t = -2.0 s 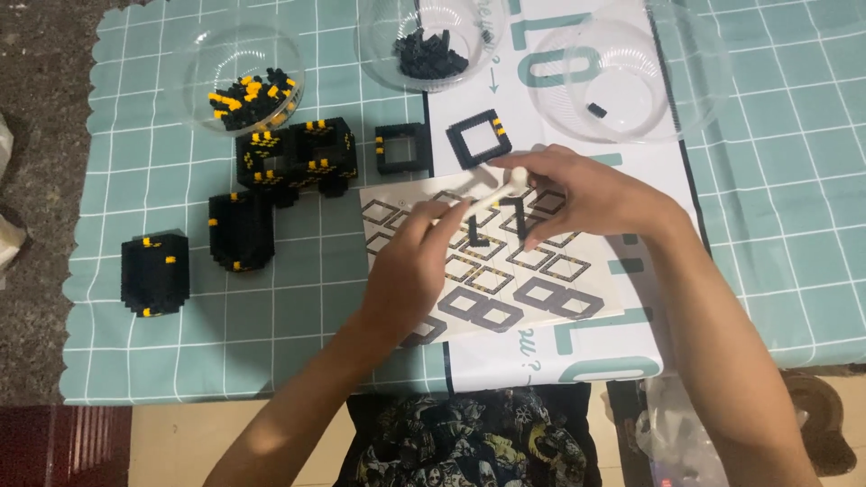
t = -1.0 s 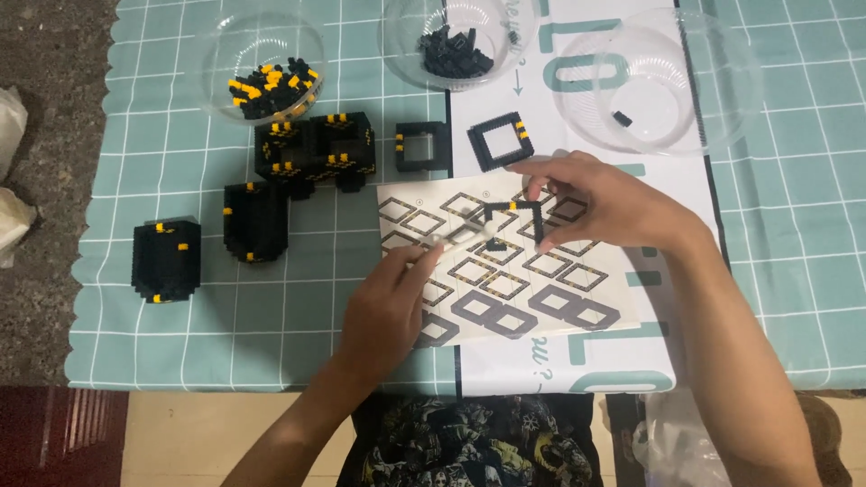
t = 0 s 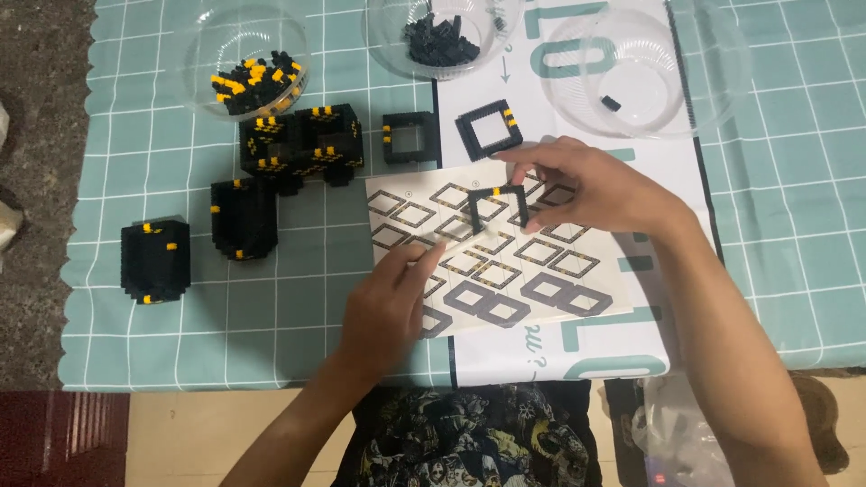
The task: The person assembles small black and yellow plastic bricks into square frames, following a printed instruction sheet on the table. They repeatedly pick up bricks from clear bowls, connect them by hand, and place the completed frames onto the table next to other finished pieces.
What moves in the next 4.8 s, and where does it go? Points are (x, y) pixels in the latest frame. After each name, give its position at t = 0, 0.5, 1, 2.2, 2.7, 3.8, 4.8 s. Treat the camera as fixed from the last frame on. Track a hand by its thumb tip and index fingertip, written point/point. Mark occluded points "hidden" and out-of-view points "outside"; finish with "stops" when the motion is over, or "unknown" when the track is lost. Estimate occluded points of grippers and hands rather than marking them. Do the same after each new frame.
small white mallet: (459, 246) (450, 242) (438, 231) (440, 230) (417, 224) (421, 240) (421, 240)
left hand: (421, 273)/(443, 247) (415, 273)/(436, 248) (407, 270)/(426, 241) (408, 263)/(427, 235) (386, 244)/(402, 219) (245, 46)/(271, 35) unknown
right hand: (528, 233)/(499, 162) (527, 234)/(502, 164) (528, 234)/(503, 166) (530, 234)/(503, 166) (528, 232)/(496, 166) (498, 179)/(493, 165) (494, 168)/(491, 151)

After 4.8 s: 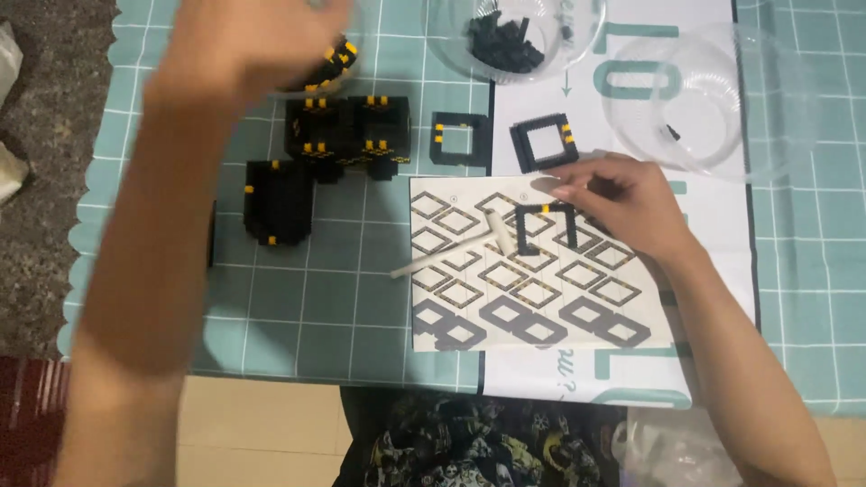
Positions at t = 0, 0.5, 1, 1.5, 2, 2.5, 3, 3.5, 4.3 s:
clear bowl of black and yellow bricks: (300, 47) (300, 47) (300, 47) (289, 37) (359, 33) (356, 40) (365, 51) (374, 56) (374, 56)
small black brick: hidden hidden hidden hidden hidden hidden (385, 43) (582, 177) (579, 230)
right hand: (554, 190)/(552, 172) (555, 226)/(551, 195) (515, 186)/(500, 166) (362, 5)/(375, 15) outside (412, 49)/(385, 45) (406, 54)/(394, 45) (581, 192)/(582, 166) (582, 235)/(578, 217)

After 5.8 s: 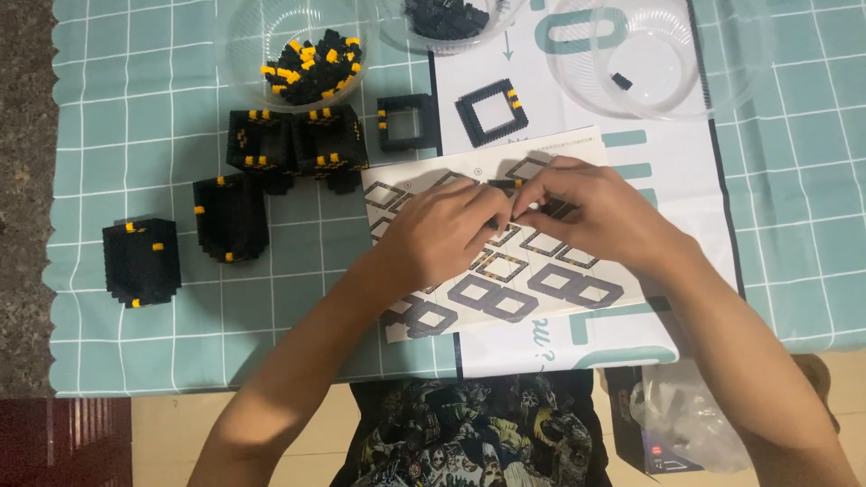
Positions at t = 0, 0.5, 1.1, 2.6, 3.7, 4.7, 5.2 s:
left hand: (493, 229)/(497, 222) (493, 218)/(495, 221) (498, 216)/(502, 226) (501, 209)/(503, 224) (515, 207)/(513, 219) (511, 206)/(531, 190) (506, 205)/(523, 192)
right hand: (525, 224)/(513, 208) (530, 225)/(518, 202) (528, 224)/(521, 205) (531, 224)/(520, 206) (527, 224)/(518, 199) (531, 223)/(525, 188) (527, 227)/(520, 188)

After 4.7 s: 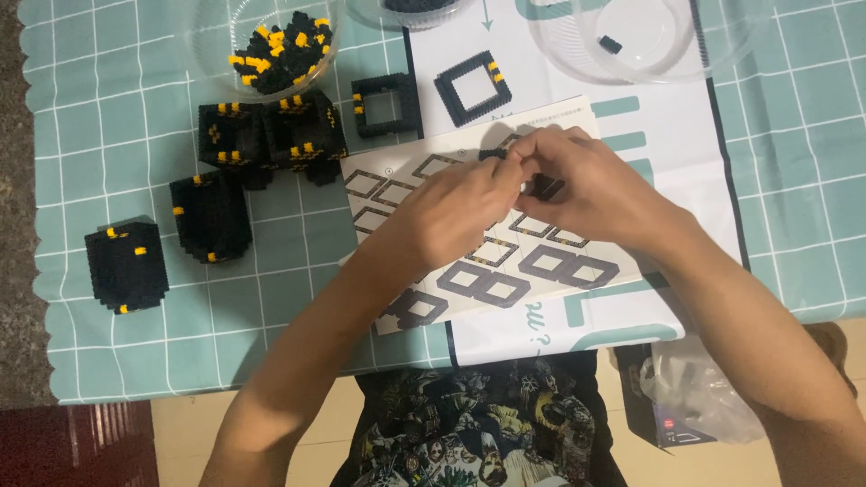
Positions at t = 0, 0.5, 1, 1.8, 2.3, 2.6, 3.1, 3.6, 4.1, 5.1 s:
small white mallet: hidden hidden (423, 213) (448, 219) (473, 213) (469, 220) (467, 218) (468, 214) (452, 219) (493, 158)
left hand: (494, 188)/(515, 169) (488, 187)/(506, 172) (442, 188)/(437, 163) (419, 262)/(435, 224) (439, 255)/(455, 216) (436, 254)/(452, 217) (438, 256)/(453, 219) (435, 256)/(452, 218) (426, 254)/(439, 217) (451, 204)/(474, 169)
right hand: (517, 204)/(508, 167) (512, 209)/(502, 168) (520, 194)/(508, 159) (524, 158)/(516, 144) (526, 160)/(520, 146) (524, 161)/(519, 147) (525, 160)/(520, 147) (524, 161)/(518, 147) (525, 159)/(517, 145) (529, 210)/(523, 115)

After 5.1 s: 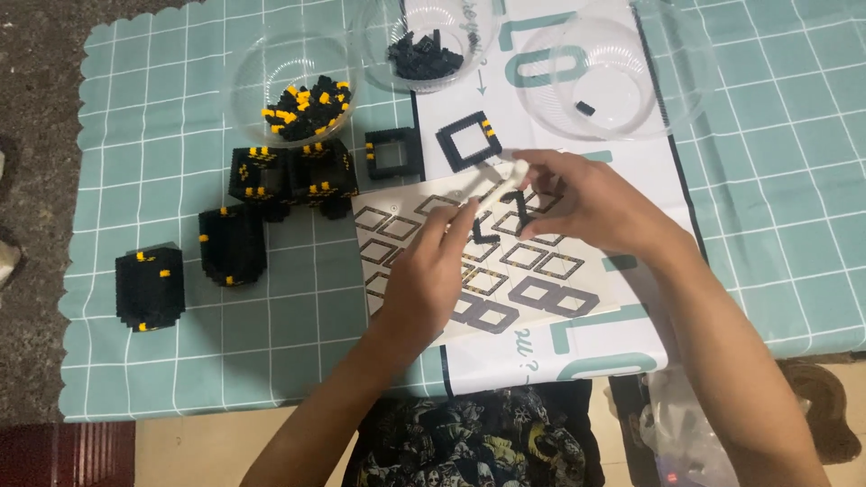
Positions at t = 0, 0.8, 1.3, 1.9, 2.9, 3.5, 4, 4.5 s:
small white mallet: (487, 199) (501, 236) (457, 252) (463, 253) (405, 243) (409, 244) (406, 249) (403, 255)
left hand: (451, 237)/(471, 208) (462, 265)/(483, 238) (427, 289)/(442, 255) (434, 285)/(448, 254) (378, 271)/(388, 239) (397, 268)/(398, 246) (454, 237)/(447, 195) (266, 122)/(262, 101)
right hand: (519, 244)/(514, 164) (522, 249)/(514, 155) (517, 246)/(509, 162) (517, 245)/(509, 163) (510, 244)/(499, 171) (510, 242)/(486, 189) (503, 203)/(491, 171) (323, 84)/(321, 83)

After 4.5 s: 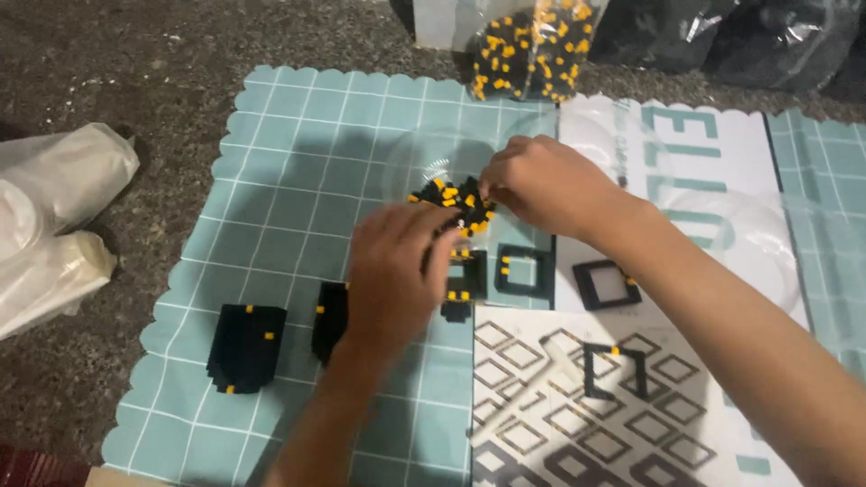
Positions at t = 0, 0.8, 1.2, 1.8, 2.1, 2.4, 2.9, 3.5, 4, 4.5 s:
partly built black brick frame: (614, 371) (614, 371) (614, 371) (614, 371) (614, 371) (614, 371) (614, 371) (621, 369) (627, 375) (634, 376)
small yellow brick: hidden hidden hidden hidden hidden (476, 185) (671, 352) (663, 390) (651, 413) (646, 411)
left hand: (459, 236)/(459, 214) (436, 224)/(430, 210) (437, 224)/(429, 211) (439, 230)/(437, 215) (442, 230)/(437, 216) (441, 230)/(437, 219) (531, 292)/(540, 280) (615, 404)/(627, 386) (619, 403)/(627, 392) (622, 399)/(631, 394)
right hand: (497, 197)/(495, 195) (486, 199)/(487, 196) (489, 193)/(492, 194) (475, 192)/(470, 197) (482, 192)/(469, 196) (490, 177)/(478, 183) (678, 366)/(672, 345) (665, 399)/(663, 388) (649, 423)/(652, 397) (653, 423)/(651, 385)

